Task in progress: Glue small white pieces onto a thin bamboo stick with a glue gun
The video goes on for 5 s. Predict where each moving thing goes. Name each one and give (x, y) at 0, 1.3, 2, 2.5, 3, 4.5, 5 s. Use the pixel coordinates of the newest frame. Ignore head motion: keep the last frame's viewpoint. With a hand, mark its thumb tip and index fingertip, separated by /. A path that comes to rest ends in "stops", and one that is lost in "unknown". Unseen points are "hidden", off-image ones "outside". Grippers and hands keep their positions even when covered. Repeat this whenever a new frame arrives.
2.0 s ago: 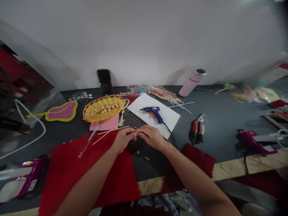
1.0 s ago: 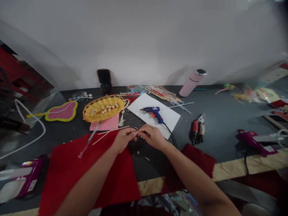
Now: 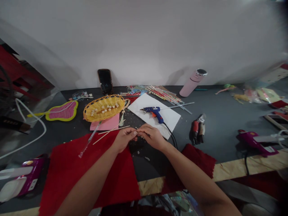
blue glue gun: (154, 112) (155, 109) (156, 112) (157, 115) (148, 123) hidden (150, 121)
small bamboo stick with white pieces: (137, 131) (133, 129) (129, 126) (129, 126) stops
left hand: (137, 132)/(138, 134) (130, 128)/(131, 130) (126, 125)/(127, 127) stops
right hand: (140, 133)/(136, 132) (159, 115)/(160, 111) (160, 118)/(157, 117) (153, 124)/(152, 120) (148, 130)/(145, 131) unknown

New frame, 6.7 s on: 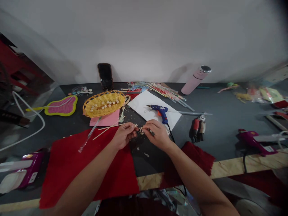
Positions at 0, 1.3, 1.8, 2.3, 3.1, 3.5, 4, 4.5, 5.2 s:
small bamboo stick with white pieces: (136, 127) (138, 130) (137, 131) (139, 132) (138, 130) (139, 130) (138, 129) (125, 121) (125, 120)
left hand: (135, 126)/(134, 129) (138, 131)/(137, 134) (138, 132)/(136, 135) (138, 131)/(137, 134) (138, 131)/(138, 133) (139, 131)/(139, 133) (136, 129)/(137, 129) (126, 123)/(127, 123) (125, 121)/(126, 122)
right hand: (144, 129)/(142, 130) (141, 133)/(138, 131) (141, 133)/(137, 132) (141, 135)/(138, 132) (141, 133)/(138, 130) (142, 133)/(138, 127) (148, 126)/(147, 129) (156, 119)/(154, 117) (165, 114)/(163, 112)

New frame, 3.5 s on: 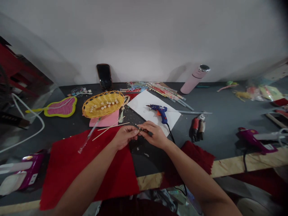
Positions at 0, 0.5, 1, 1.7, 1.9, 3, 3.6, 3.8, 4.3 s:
small bamboo stick with white pieces: (138, 130) (138, 129) (125, 121) (125, 121) (121, 119) (130, 123) (138, 131) stops
left hand: (138, 131)/(138, 133) (136, 129)/(136, 129) (126, 123)/(127, 124) (125, 122)/(125, 122) (120, 119)/(121, 120) (129, 124)/(129, 125) (139, 132)/(137, 134) (138, 131)/(138, 133) (136, 128)/(137, 131)
right hand: (142, 133)/(137, 127) (147, 126)/(146, 129) (156, 119)/(153, 116) (164, 114)/(162, 112) (164, 112)/(163, 111) (147, 128)/(145, 129) (140, 134)/(138, 132) (141, 134)/(138, 131) (148, 126)/(146, 123)

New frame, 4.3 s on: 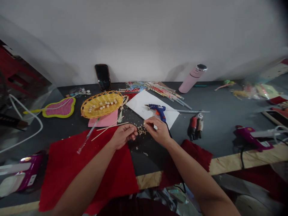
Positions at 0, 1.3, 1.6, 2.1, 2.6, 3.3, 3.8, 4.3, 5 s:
small bamboo stick with white pieces: (136, 128) (137, 129) (136, 129) (137, 129) (137, 130) (136, 130) (137, 128) (130, 124) (129, 123)
left hand: (135, 127)/(136, 130) (137, 132)/(138, 133) (137, 131)/(137, 133) (137, 131)/(137, 132) (137, 131)/(138, 132) (137, 132)/(135, 134) (136, 130)/(136, 131) (130, 125)/(130, 126) (129, 124)/(130, 125)
right hand: (146, 125)/(144, 123) (140, 133)/(137, 130) (140, 134)/(136, 131) (140, 133)/(137, 130) (139, 133)/(137, 130) (138, 132)/(135, 132) (142, 129)/(138, 125) (146, 128)/(144, 129) (150, 126)/(147, 125)

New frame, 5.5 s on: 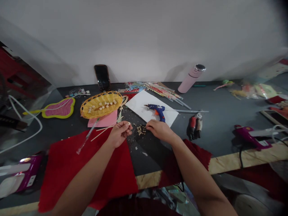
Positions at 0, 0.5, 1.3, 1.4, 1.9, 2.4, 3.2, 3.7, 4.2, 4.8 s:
blue glue gun: (158, 109) (158, 109) (158, 109) (158, 109) (158, 109) (158, 110) (169, 105) (148, 118) (147, 120) (146, 120)
small bamboo stick with white pieces: (129, 124) (130, 124) (122, 119) (122, 119) (120, 120) (125, 121) stops
left hand: (129, 125)/(129, 126) (129, 125)/(129, 126) (122, 121)/(122, 121) (122, 121)/(122, 121) (122, 120)/(122, 121) (125, 123)/(125, 123) (127, 123)/(127, 124) (125, 121)/(125, 123) stops
right hand: (149, 127)/(147, 128) (149, 122)/(146, 123) (142, 116)/(144, 120) (137, 117)/(137, 118) (146, 114)/(144, 111) (159, 115)/(163, 117) (159, 117)/(162, 112) (148, 128)/(145, 129) (146, 130)/(145, 129) (146, 131)/(145, 131)

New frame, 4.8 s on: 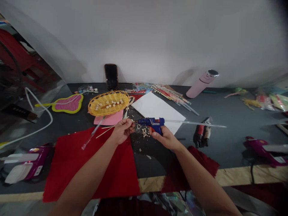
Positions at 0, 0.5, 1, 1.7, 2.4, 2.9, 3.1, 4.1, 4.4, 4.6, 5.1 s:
blue glue gun: (154, 122) (155, 122) (160, 117) (166, 117) stops
small bamboo stick with white pieces: (133, 121) (134, 121) (133, 122) (134, 122) (139, 126) (143, 129) (143, 130) stops
left hand: (132, 122)/(131, 124) (132, 123)/(131, 125) (133, 123)/(131, 125) (133, 124)/(132, 125) (139, 128)/(138, 130) (142, 130)/(141, 131) (143, 131)/(142, 132) (143, 132)/(141, 133) stops
right hand: (153, 133)/(151, 133) (153, 133)/(152, 132) (163, 120)/(159, 122) (168, 119)/(171, 122) (151, 130)/(150, 130) (146, 132)/(145, 127) (145, 132)/(144, 128) (146, 134)/(144, 134) (145, 135)/(143, 129) (145, 135)/(142, 132) (145, 135)/(142, 133)

